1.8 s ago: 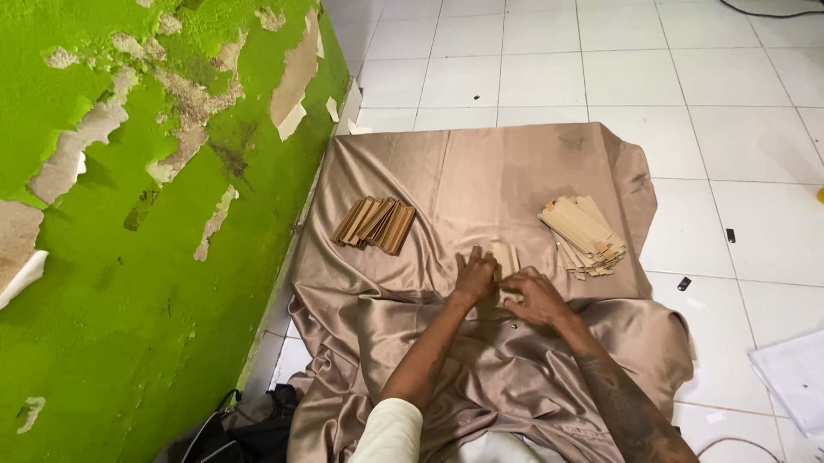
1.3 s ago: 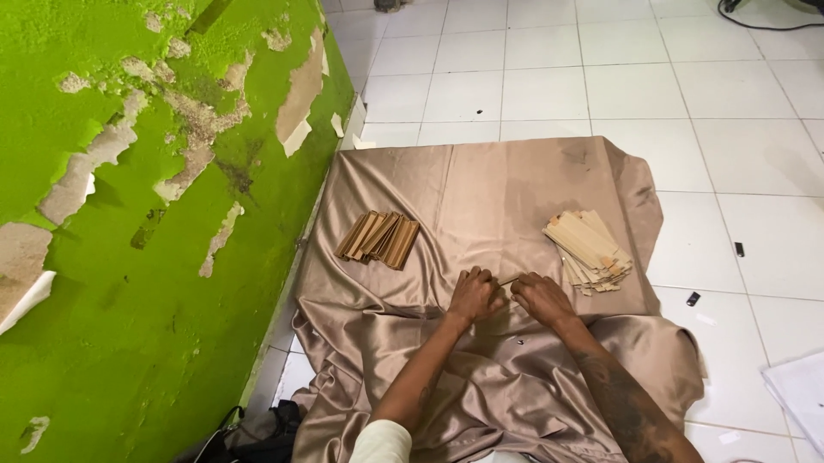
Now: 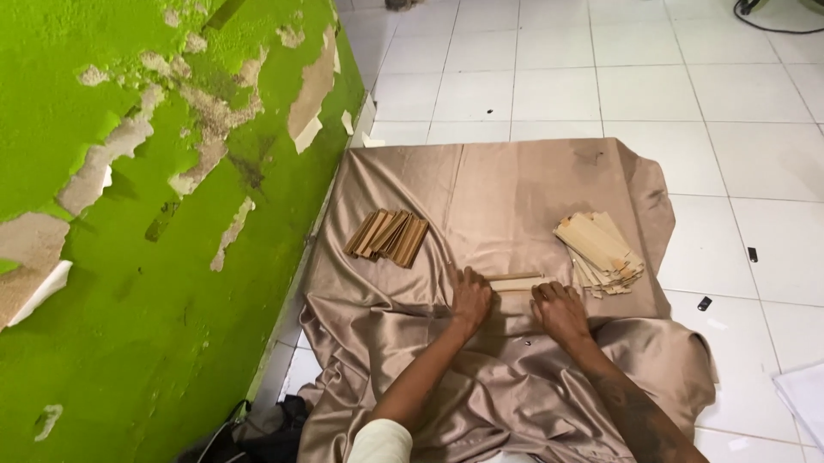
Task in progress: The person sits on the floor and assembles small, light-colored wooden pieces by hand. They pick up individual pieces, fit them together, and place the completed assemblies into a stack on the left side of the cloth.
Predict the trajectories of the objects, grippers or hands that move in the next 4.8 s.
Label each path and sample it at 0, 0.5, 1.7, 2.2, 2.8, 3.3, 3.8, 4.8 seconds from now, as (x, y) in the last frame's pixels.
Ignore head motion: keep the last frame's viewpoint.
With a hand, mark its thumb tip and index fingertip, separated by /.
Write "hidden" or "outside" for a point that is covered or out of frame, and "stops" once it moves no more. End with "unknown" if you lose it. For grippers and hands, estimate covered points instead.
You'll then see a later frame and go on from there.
light tan foldable wooden piece: (515, 287) (500, 275) (499, 273) (501, 275) (494, 276) stops
left hand: (489, 292)/(482, 296) (496, 311)/(487, 306) (493, 298)/(493, 292) (495, 308)/(495, 271) (491, 305)/(497, 271) (480, 291)/(499, 266) (492, 304)/(483, 241) (490, 311)/(497, 259)
right hand: (533, 303)/(534, 294) (504, 322)/(499, 305) (510, 304)/(515, 301) (512, 308)/(512, 299) (508, 311)/(501, 245) (507, 309)/(502, 257) (497, 330)/(495, 264) (497, 303)/(494, 269)

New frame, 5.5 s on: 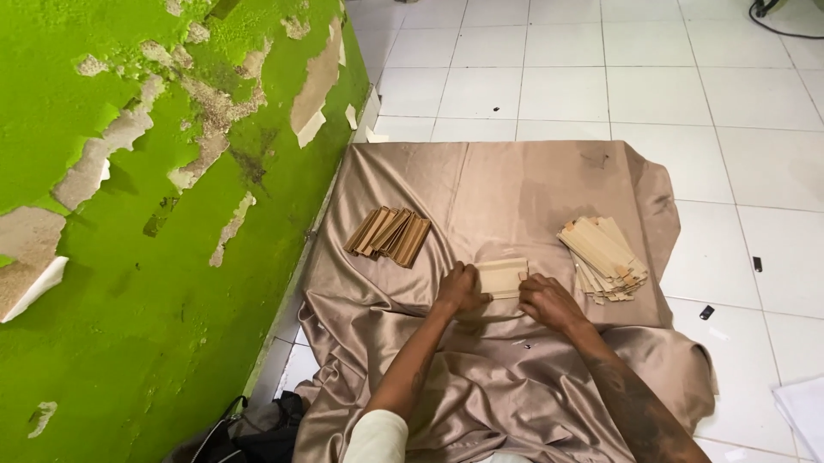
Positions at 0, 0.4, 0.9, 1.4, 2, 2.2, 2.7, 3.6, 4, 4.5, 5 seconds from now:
light tan foldable wooden piece: (501, 278) (502, 288) (502, 281) (501, 277) (495, 274) (499, 276) (501, 282) (501, 274) (518, 288) stops
left hand: (488, 299)/(474, 278) (474, 285)/(482, 278) (474, 295)/(475, 291) (484, 294)/(480, 286) (473, 279)/(475, 274) (485, 293)/(485, 281) (474, 282)/(481, 284) (502, 280)/(495, 282) (516, 286)/(513, 282) (502, 286)/(497, 283) (500, 287)/(501, 286)
right hand: (520, 308)/(519, 304) (526, 318)/(531, 297) (511, 303)/(507, 293) (509, 305)/(509, 288) (509, 289)/(509, 283) (514, 287)/(511, 285) (513, 291)/(515, 287) (504, 306)/(514, 298) (530, 303)/(525, 294) (529, 292)/(522, 290) (534, 293)/(527, 289)

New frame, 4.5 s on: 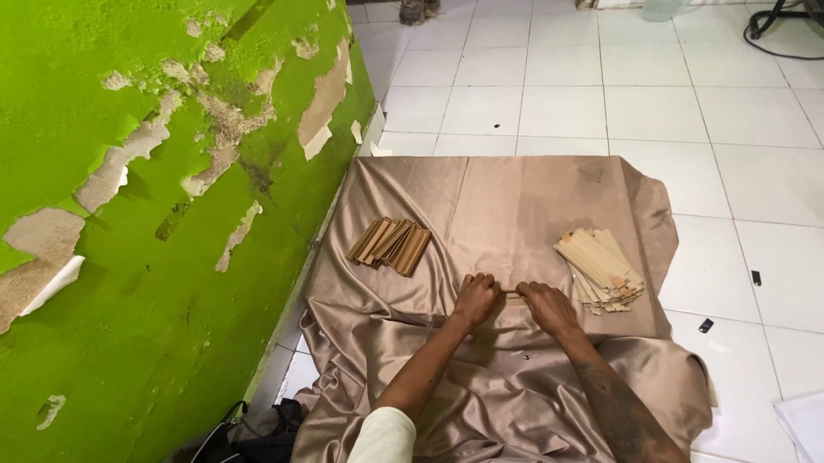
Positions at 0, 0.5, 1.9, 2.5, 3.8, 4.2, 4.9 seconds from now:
left hand: (500, 296)/(495, 293) (498, 298)/(499, 297) (496, 291)/(494, 289) (508, 297)/(506, 293) (523, 295)/(530, 285) (523, 295)/(529, 285) (518, 303)/(523, 292)
right hand: (526, 302)/(519, 300) (531, 303)/(524, 300) (521, 299)/(523, 299) (526, 303)/(525, 292) (531, 293)/(533, 288) (527, 293)/(530, 289) (530, 292)/(530, 274)

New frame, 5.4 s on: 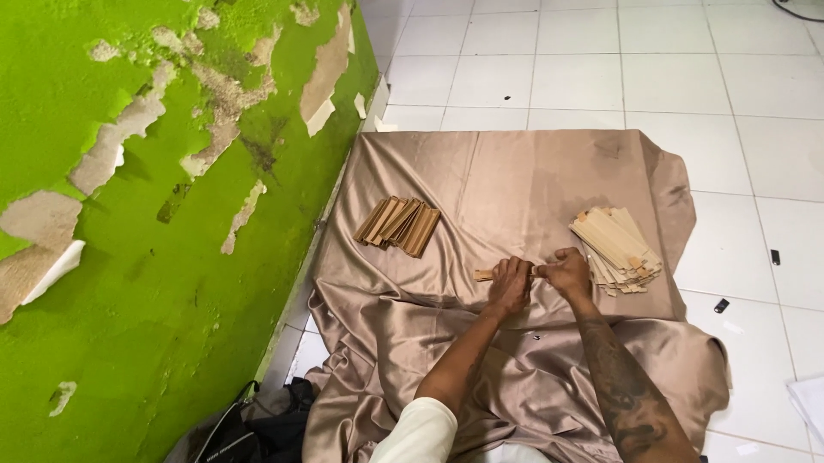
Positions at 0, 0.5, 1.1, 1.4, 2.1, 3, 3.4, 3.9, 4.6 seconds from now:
light tan foldable wooden piece: (511, 273) (506, 275) (494, 282) (506, 279) (510, 280) (510, 282) (516, 292) (523, 296) (532, 298)
left hand: (531, 281)/(531, 269) (530, 286)/(526, 272) (492, 255)/(472, 251) (504, 272)/(490, 257) (527, 283)/(532, 265) (525, 281)/(530, 263) (520, 273)/(520, 263) (519, 266)/(516, 263) (518, 262)/(515, 268)
right hand: (540, 272)/(555, 254) (535, 265)/(544, 254) (519, 304)/(518, 283) (539, 282)/(537, 275) (529, 273)/(535, 273) (528, 272)/(531, 267) (529, 271)/(535, 270) (530, 268)/(529, 266) (531, 266)/(530, 265)

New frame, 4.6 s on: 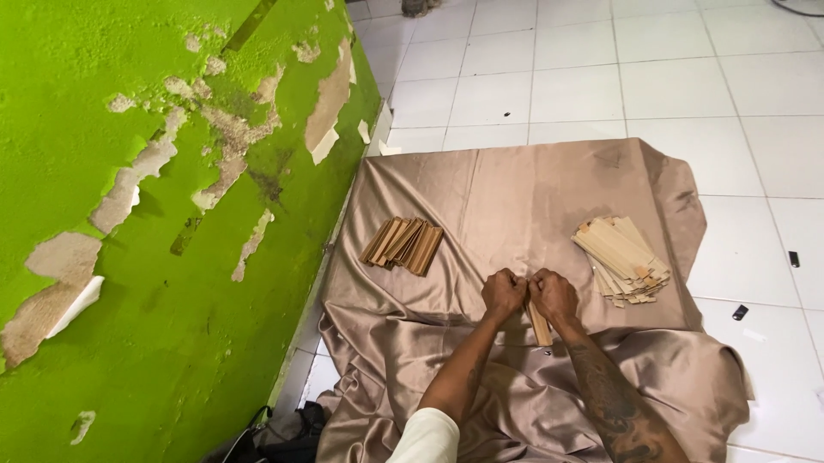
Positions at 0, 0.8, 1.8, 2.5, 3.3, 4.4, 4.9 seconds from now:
light tan foldable wooden piece: (537, 315) (544, 310) (543, 309) (533, 312) (518, 295) stops
left hand: (519, 279)/(517, 285) (525, 277)/(528, 279) (536, 284)/(534, 275) (535, 295)/(533, 276) (533, 294)/(532, 274) (531, 299)/(530, 275) (502, 304)/(503, 288)

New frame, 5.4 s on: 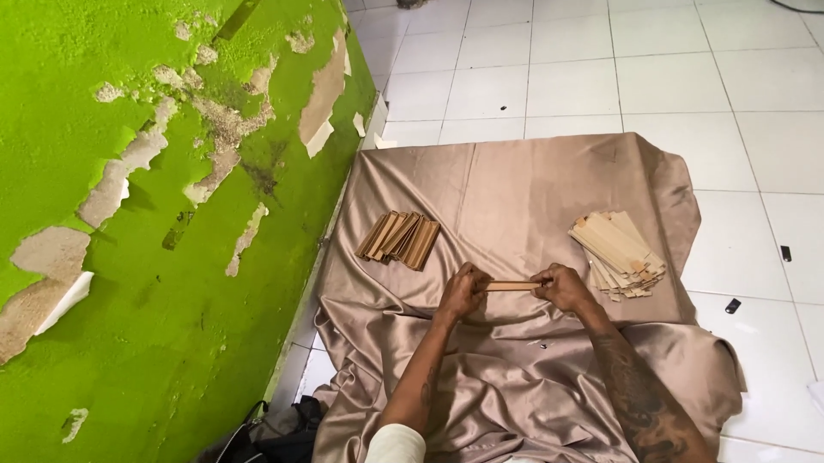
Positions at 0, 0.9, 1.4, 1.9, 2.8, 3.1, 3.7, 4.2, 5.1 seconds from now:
light tan foldable wooden piece: (510, 286) (509, 289) (512, 287) (413, 225) (384, 227) stops
beige satin cloth: (516, 305) (516, 305) (516, 305) (516, 305) (516, 305) (516, 305) (516, 305) (516, 313) (524, 343)
left hand: (487, 296)/(490, 281) (489, 292)/(490, 286) (486, 290)/(487, 284) (400, 241)/(403, 242) (464, 281)/(468, 275) (517, 274)/(516, 273) (520, 274)/(515, 272) (411, 376)/(407, 382) (394, 327)/(386, 339)
right hand: (534, 294)/(530, 281) (529, 293)/(525, 284) (534, 293)/(527, 282) (607, 335)/(602, 327) (632, 357)/(630, 352) (631, 367)/(627, 364) (612, 385)/(628, 368) (731, 382)/(740, 393) (749, 330)/(780, 331)

